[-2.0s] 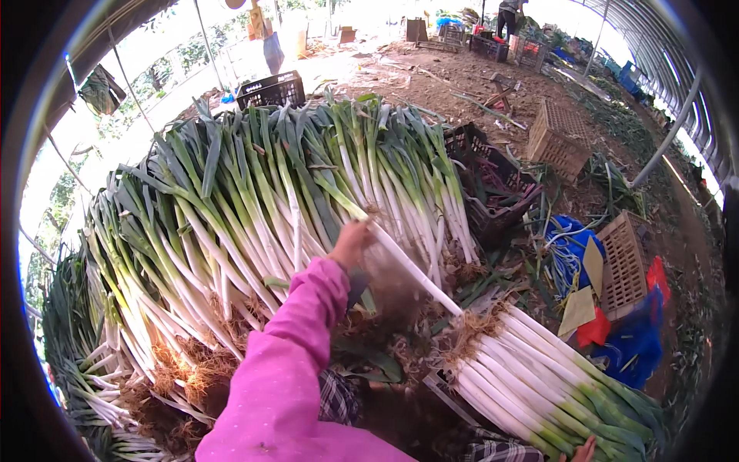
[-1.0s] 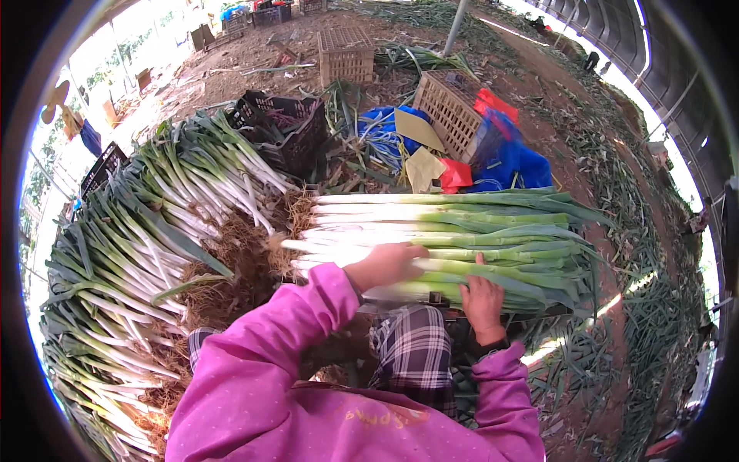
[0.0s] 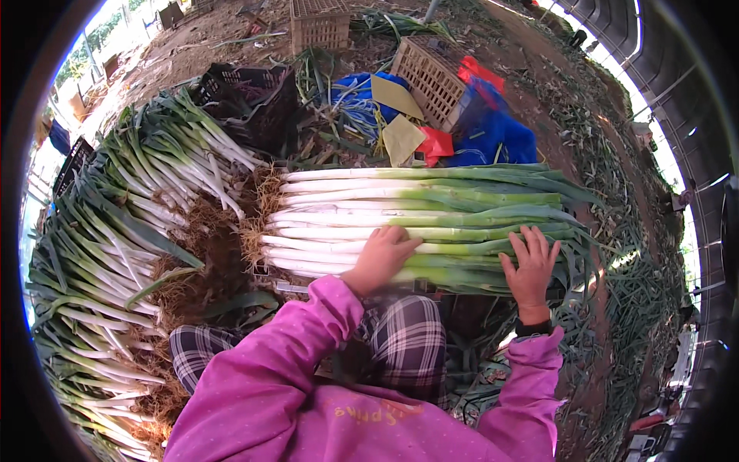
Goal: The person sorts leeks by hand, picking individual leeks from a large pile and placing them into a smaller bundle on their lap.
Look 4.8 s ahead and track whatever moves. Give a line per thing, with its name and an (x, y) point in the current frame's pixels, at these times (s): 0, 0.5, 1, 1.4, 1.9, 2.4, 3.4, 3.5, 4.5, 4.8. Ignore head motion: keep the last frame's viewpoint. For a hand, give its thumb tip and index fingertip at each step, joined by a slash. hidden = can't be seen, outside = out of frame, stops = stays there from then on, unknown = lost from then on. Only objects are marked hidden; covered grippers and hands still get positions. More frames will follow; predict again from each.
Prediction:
long white and green leek: hidden hidden hidden hidden (110, 259) (111, 225) (405, 188) (402, 220) (402, 233) (379, 233)
left hand: (411, 251)/(420, 238) (319, 254)/(321, 239) (323, 256)/(327, 233) (149, 243)/(145, 239) (126, 257)/(113, 259) (117, 212)/(122, 214) (383, 205)/(394, 171) (393, 236)/(406, 211) (393, 244)/(400, 223) (363, 242)/(364, 223)
right hand: (500, 252)/(510, 230) (462, 263)/(465, 249) (464, 261)/(465, 237) (464, 256)/(471, 236) (464, 260)/(471, 239) (462, 263)/(468, 240) (452, 266)/(455, 245) (450, 267)/(454, 246) (468, 240)/(464, 226) (468, 238)/(468, 225)

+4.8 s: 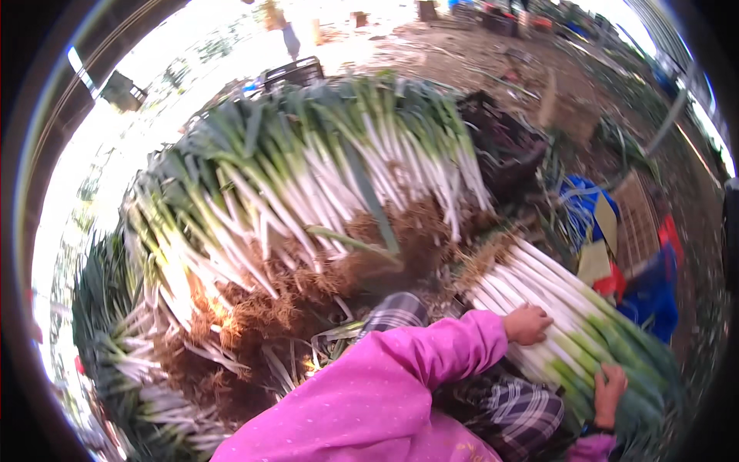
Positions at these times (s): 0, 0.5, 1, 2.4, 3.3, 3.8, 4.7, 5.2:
long white and green leek: hidden (314, 179) (383, 134) (573, 333) (568, 336) hidden hidden hidden
left hand: (541, 331)/(549, 317) (323, 194)/(318, 192) (396, 137)/(385, 125) (563, 331)/(573, 326) (544, 316)/(552, 311) (487, 254)/(487, 237) (352, 175)/(342, 174) (298, 174)/(285, 172)
right hand: (597, 377)/(604, 367) (608, 381)/(615, 375) (604, 377)/(611, 373) (594, 380)/(603, 370) (606, 374)/(613, 369) (615, 381)/(619, 375) (616, 368)/(620, 372) (617, 373)/(619, 379)

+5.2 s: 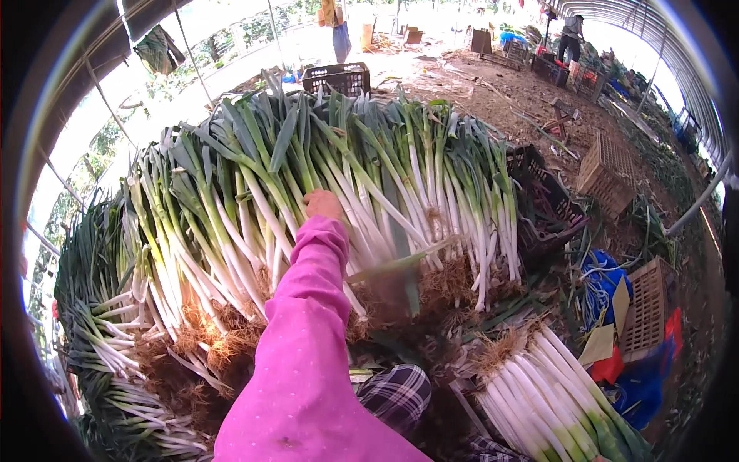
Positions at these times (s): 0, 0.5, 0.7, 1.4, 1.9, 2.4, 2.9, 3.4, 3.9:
thick white and green leek: (322, 196) (387, 183) (451, 183) (461, 230) (573, 275) (553, 377) hidden hidden hidden
long white and green leek: (260, 199) (260, 199) (260, 199) (260, 199) (260, 199) (260, 199) (260, 199) (260, 199) (287, 208)
left hand: (323, 198)/(309, 192) (388, 173)/(386, 178) (449, 175)/(449, 173) (458, 220)/(461, 218) (559, 274)/(558, 264) (533, 373)/(540, 348) (630, 416)/(636, 407) (324, 309)/(323, 308) (307, 237)/(299, 235)

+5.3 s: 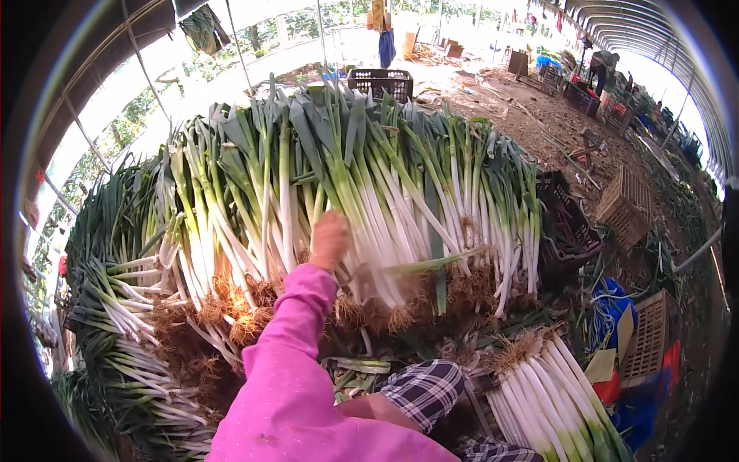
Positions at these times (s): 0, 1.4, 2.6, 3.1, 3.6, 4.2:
long white and green leek: (343, 214) (370, 197) (584, 423) (578, 427) (577, 438) (576, 423)
left hand: (338, 226)/(338, 215) (381, 199)/(368, 198) (572, 425)/(582, 418) (574, 438)/(583, 427) (578, 446)/(582, 439) (575, 422)/(579, 417)

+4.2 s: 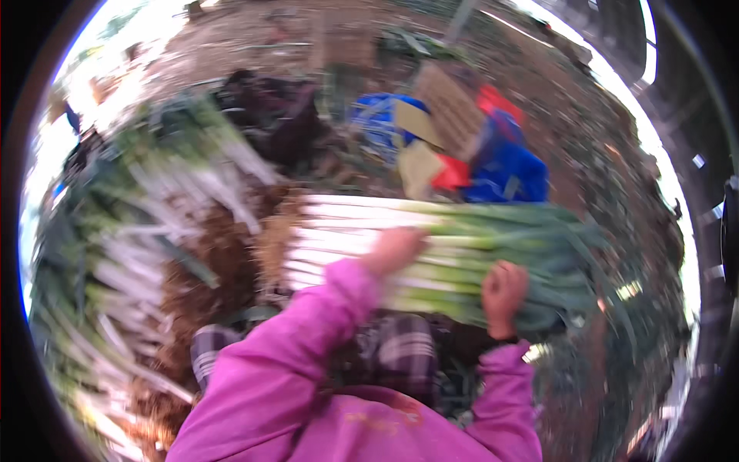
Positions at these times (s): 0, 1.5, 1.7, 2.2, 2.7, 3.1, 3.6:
thin white and green leek: hidden hidden (259, 148) (208, 160) (181, 193) stops
long white and green leek: hidden hidden hidden hidden (217, 186) (186, 166) (161, 67)
left hand: (430, 243)/(431, 233) (283, 181)/(286, 171) (284, 182)/(280, 174) (218, 205)/(224, 196) (219, 202)/(214, 197) (194, 164)/(186, 164) (134, 93)/(136, 71)
right hand: (494, 274)/(499, 268) (512, 277)/(519, 277) (511, 277)/(519, 279) (508, 275)/(514, 276) (509, 277)/(521, 274) (514, 279)/(519, 277) (494, 269)/(504, 268)

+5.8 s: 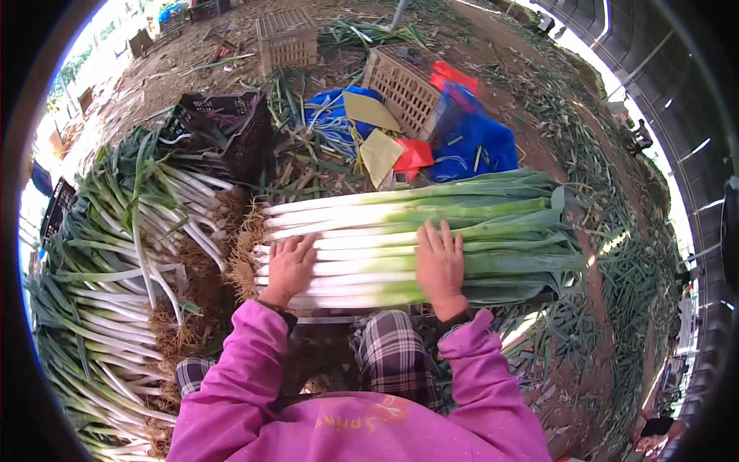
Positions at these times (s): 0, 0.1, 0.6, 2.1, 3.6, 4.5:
small bunch of leeks: hidden hidden (134, 246) (136, 223) (59, 363) (105, 408)
left hand: (310, 250)/(310, 232) (304, 251)/(303, 234) (292, 249)/(289, 239) (147, 224)/(139, 229) unknown
right hand: (421, 247)/(426, 227) (420, 247)/(424, 227) (427, 239)/(428, 227) (443, 244)/(444, 229) (428, 227)/(431, 212) (443, 226)/(444, 212)

